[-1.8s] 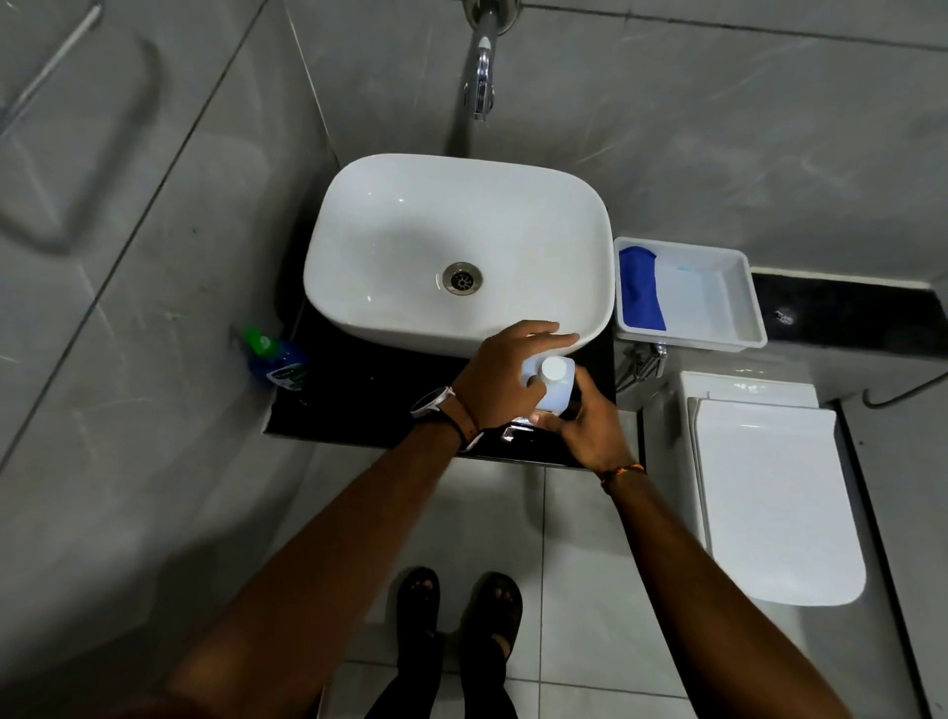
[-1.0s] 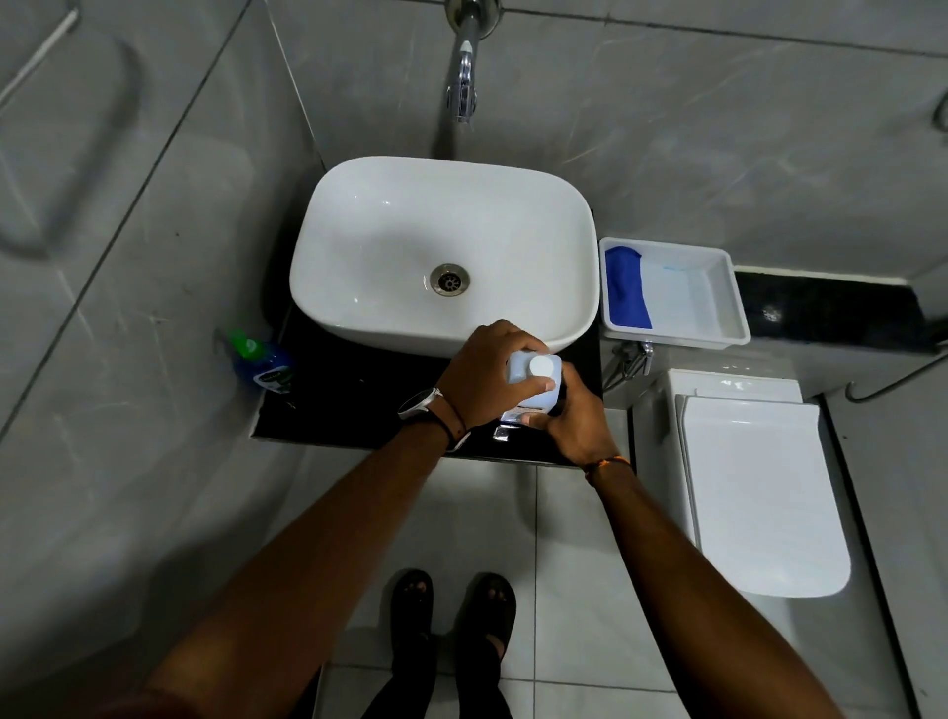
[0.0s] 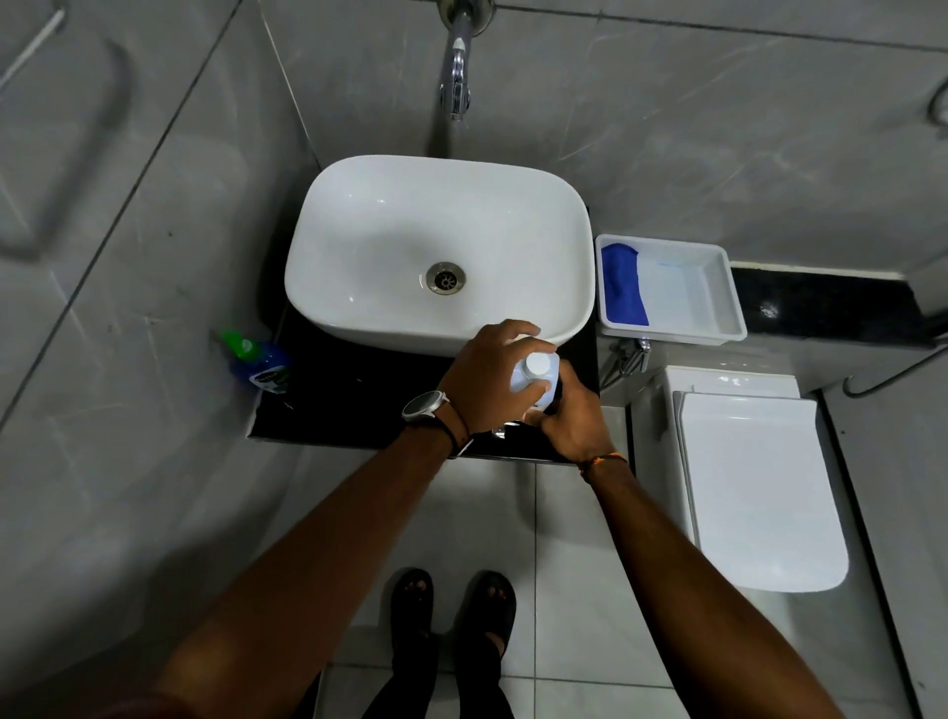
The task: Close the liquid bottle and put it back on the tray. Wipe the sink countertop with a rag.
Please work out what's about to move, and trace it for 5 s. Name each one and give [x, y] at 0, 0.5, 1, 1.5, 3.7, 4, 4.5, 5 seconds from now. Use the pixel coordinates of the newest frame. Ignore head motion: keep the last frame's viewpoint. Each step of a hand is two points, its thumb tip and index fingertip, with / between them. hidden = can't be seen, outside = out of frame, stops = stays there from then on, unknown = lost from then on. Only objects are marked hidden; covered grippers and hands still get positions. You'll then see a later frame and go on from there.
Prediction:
pale blue liquid bottle with white cap: [536, 379] [539, 381] [534, 380] [613, 366] [697, 250] stops
blue rag: [622, 285] [622, 285] [622, 285] [622, 285] [622, 285] [619, 275] [626, 266] [604, 316]
left hand: [540, 383]/[546, 349] [539, 380]/[547, 350] [526, 378]/[532, 336] [535, 429]/[527, 389] [586, 436]/[565, 391] stops
right hand: [521, 412]/[539, 363] [518, 412]/[541, 364] [519, 410]/[541, 361] [597, 397]/[631, 350] [659, 273]/[666, 268] [606, 298]/[608, 275] [623, 292]/[627, 268] [615, 351]/[605, 318]

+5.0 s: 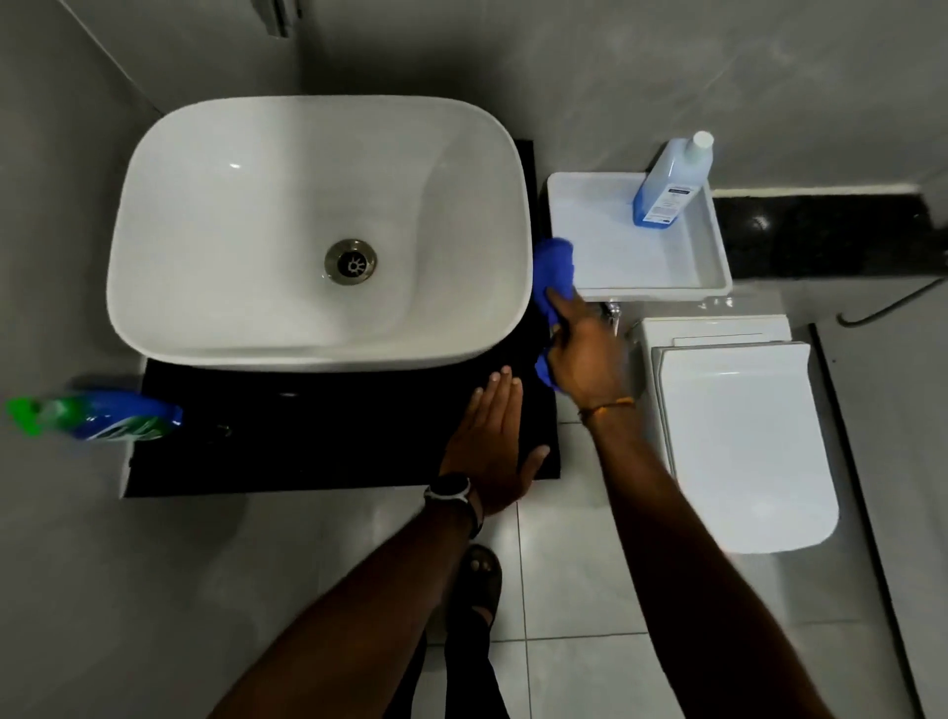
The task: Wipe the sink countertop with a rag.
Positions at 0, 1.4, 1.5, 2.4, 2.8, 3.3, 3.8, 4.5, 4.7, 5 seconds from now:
blue rag: [552, 293] [302, 416] [251, 426] [266, 458] [316, 453] [446, 415] [464, 417] [582, 307] [606, 242] [592, 210]
left hand: [544, 446]/[511, 387] [268, 561]/[194, 479] [265, 557]/[194, 475] [256, 561]/[197, 489] [309, 569]/[268, 493] [349, 568]/[314, 489] [416, 556]/[392, 474] [532, 526]/[523, 449] [542, 522]/[526, 439] [555, 480]/[527, 422]
right hand: [568, 339]/[554, 296] [282, 455]/[288, 404] [248, 484]/[236, 435] [315, 503]/[261, 468] [367, 497]/[314, 467] [480, 476]/[444, 421] [497, 478]/[456, 434] [605, 363]/[587, 315] [609, 289]/[606, 247] [599, 247]/[596, 211]

